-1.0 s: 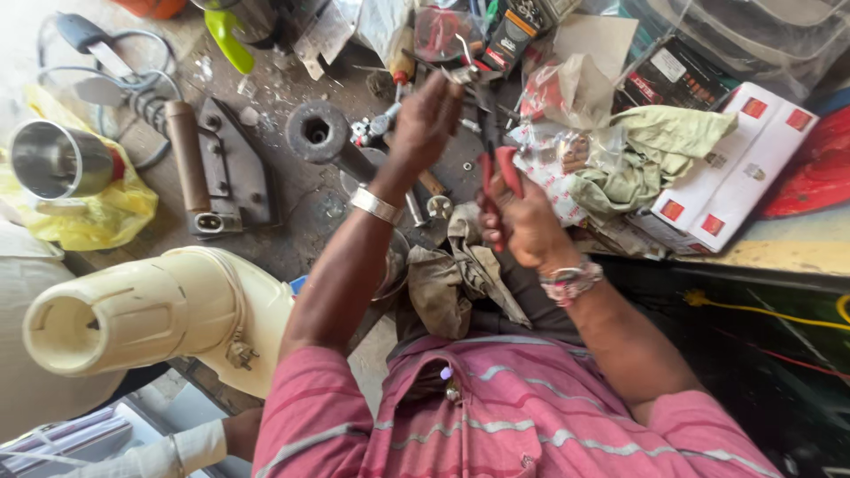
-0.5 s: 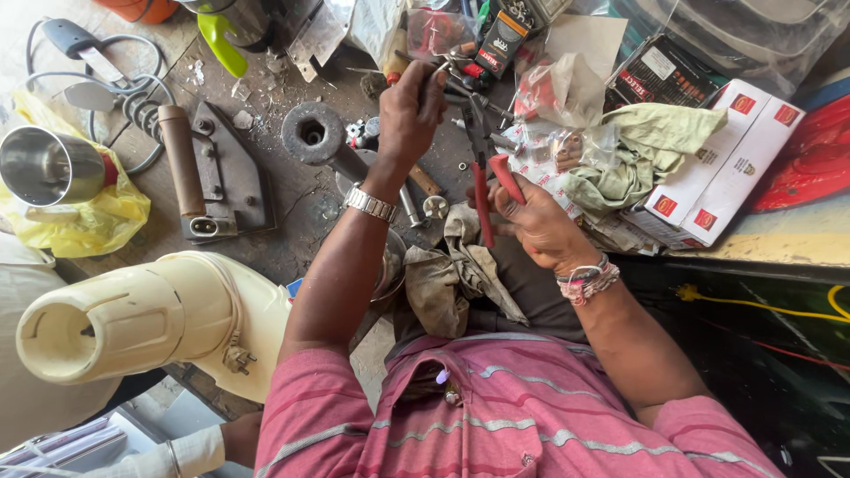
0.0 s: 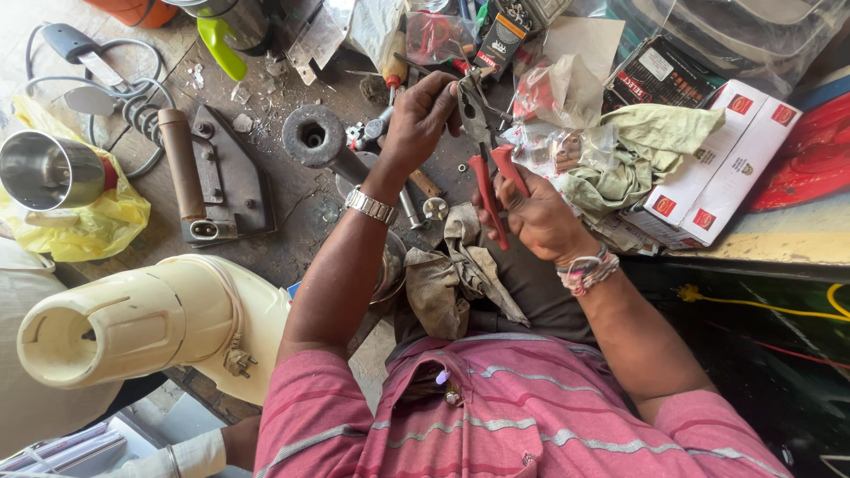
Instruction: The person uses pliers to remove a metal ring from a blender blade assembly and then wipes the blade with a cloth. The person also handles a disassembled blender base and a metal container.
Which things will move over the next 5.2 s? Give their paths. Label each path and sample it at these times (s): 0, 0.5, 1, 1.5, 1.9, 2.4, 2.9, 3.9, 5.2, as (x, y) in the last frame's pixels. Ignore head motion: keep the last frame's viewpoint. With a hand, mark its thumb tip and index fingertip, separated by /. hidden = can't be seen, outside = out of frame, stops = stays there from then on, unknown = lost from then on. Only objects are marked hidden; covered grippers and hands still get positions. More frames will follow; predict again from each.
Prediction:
red-handled pliers: (487, 154) (487, 159) (484, 157) (493, 159) (490, 158) (491, 157) (490, 144) (468, 140) (434, 137)
small metal blender blade assembly: (467, 78) (470, 82) (472, 82) (465, 82) (468, 83) (467, 82) (438, 76) (446, 64) (545, 124)
dirty beige cloth: (452, 276) (452, 276) (452, 276) (452, 276) (452, 276) (452, 276) (452, 276) (452, 276) (517, 210)
left hand: (455, 87)/(465, 94) (455, 91)/(461, 103) (453, 92)/(466, 103) (455, 90)/(459, 112) (448, 90)/(458, 108) (446, 89)/(453, 108) (430, 77)/(437, 76) (429, 70)/(438, 80) (533, 135)/(529, 123)
right hand: (502, 189)/(492, 193) (506, 192)/(485, 187) (486, 200)/(488, 204) (506, 200)/(502, 204) (494, 206)/(488, 204) (506, 196)/(492, 194) (492, 185)/(498, 157) (486, 178)/(490, 158) (561, 129)/(566, 114)

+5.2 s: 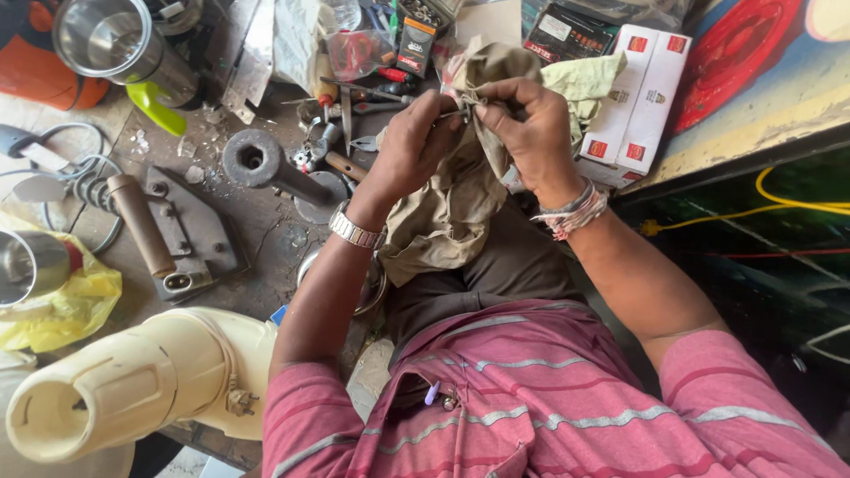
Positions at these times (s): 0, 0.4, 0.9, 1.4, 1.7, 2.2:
small metal blender blade assembly: (464, 108) (452, 113) (411, 91) (405, 85) (401, 81) (395, 75)
dirty beige cloth: (452, 186) (453, 182) (444, 220) (455, 85) (432, 97) hidden
left hand: (456, 119)/(450, 110) (439, 108)/(443, 133) (400, 94)/(415, 105) (427, 111)/(438, 111) (432, 126)/(445, 120) (384, 80)/(396, 88)
right hand: (479, 108)/(480, 94) (492, 120)/(495, 108) (458, 251)/(461, 191) (480, 109)/(482, 87) (476, 139)/(465, 121) unknown

